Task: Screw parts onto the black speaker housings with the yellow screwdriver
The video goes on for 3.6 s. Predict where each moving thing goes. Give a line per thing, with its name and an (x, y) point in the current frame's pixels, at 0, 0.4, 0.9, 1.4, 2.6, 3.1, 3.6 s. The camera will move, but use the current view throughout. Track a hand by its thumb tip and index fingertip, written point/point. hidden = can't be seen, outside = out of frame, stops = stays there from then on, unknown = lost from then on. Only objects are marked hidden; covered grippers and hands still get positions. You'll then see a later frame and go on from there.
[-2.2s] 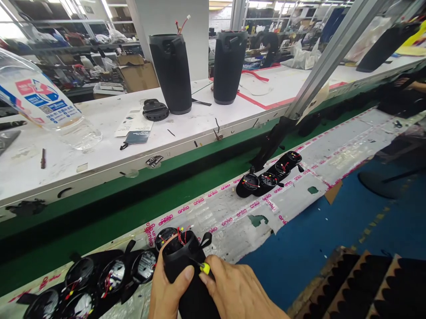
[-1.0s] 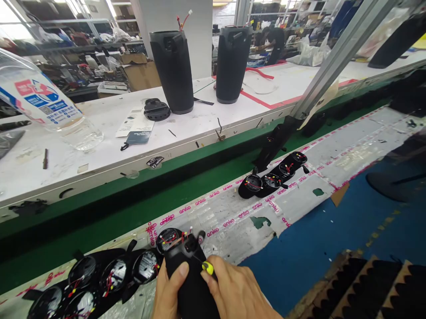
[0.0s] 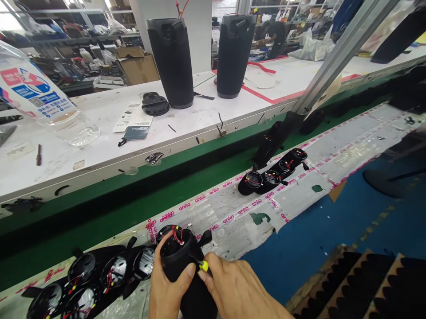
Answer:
black speaker housing: (188, 275) (187, 276) (189, 278) (191, 279) (192, 281) (196, 279) (192, 275)
yellow and black screwdriver: (204, 266) (204, 267) (214, 264) (209, 265) (220, 269) (220, 259) hidden
right hand: (206, 273)/(208, 276) (206, 273)/(207, 275) (214, 270)/(211, 264) (213, 270)/(210, 267) (243, 270)/(228, 266) (216, 264)/(215, 260) unknown

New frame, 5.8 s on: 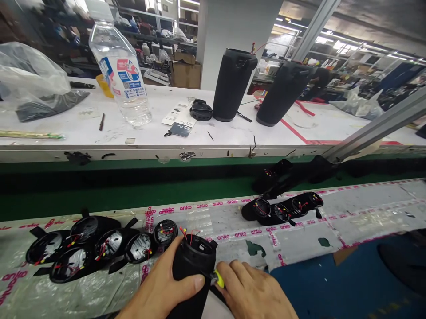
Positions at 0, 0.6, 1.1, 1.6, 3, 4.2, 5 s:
yellow and black screwdriver: (219, 279) (220, 278) (219, 279) (224, 262) (236, 255) (223, 271) (224, 264)
left hand: (199, 274)/(189, 231) (200, 273)/(185, 234) (203, 276)/(188, 238) (196, 264)/(196, 235) (197, 264)/(194, 232) (201, 266)/(187, 232) (193, 259)/(193, 234)
right hand: (225, 278)/(219, 274) (233, 282)/(222, 268) (235, 287)/(224, 273) (224, 265)/(220, 266) (232, 260)/(230, 263) (240, 280)/(231, 273) (243, 263)/(231, 259)

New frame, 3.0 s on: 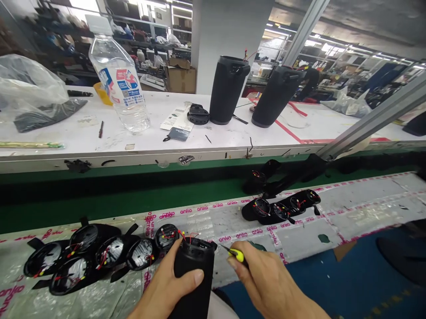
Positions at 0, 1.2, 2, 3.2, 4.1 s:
black speaker housing: (192, 281) (194, 277) (190, 281) (196, 270) (200, 277)
yellow and black screwdriver: (238, 255) (225, 273) (226, 266) (230, 255) (226, 270)
left hand: (200, 266)/(195, 235) (204, 268)/(189, 236) (196, 262)/(194, 237) (196, 248)/(195, 230) (211, 268)/(207, 243)
right hand: (234, 261)/(232, 263) (242, 280)/(233, 274) (245, 263)/(233, 260) (232, 257)/(227, 240) (226, 267)/(228, 270)

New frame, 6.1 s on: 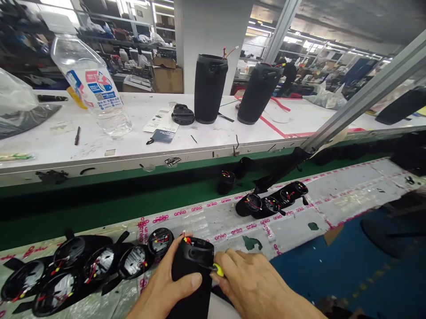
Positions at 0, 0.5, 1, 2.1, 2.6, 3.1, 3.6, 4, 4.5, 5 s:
black speaker housing: (191, 280) (191, 281) (193, 284) (190, 284) (187, 282) (184, 282) (183, 282) (186, 285) (184, 280) (184, 274)
yellow and black screwdriver: (218, 270) (218, 270) (219, 278) (215, 275) (214, 269) (223, 255) (213, 274) (213, 280) (228, 264) (208, 272)
left hand: (198, 271)/(190, 234) (201, 274)/(189, 234) (202, 283)/(188, 237) (198, 281)/(184, 236) (194, 271)/(177, 231) (180, 265)/(186, 237) (189, 273)/(184, 237) (196, 277)/(186, 239) (185, 263)/(188, 236) (187, 260)/(178, 232)
right hand: (217, 271)/(218, 271) (219, 273)/(217, 268) (224, 277)/(222, 279) (227, 278)/(218, 275) (216, 271)/(217, 274) (218, 259)/(217, 262) (210, 276)/(215, 276) (231, 282)/(220, 282) (223, 265)/(220, 266) (212, 277)/(207, 272)

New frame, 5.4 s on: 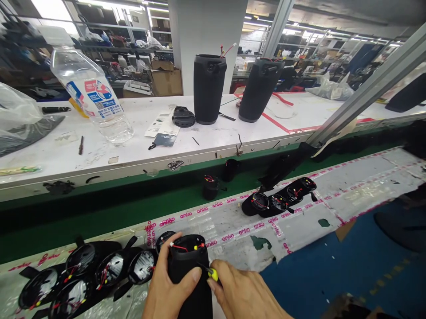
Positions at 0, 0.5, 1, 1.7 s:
yellow and black screwdriver: (213, 275) (211, 278) (202, 274) (204, 273)
right hand: (218, 280)/(213, 275) (214, 282)/(215, 282) (204, 278)/(205, 275) (205, 280)/(205, 276)

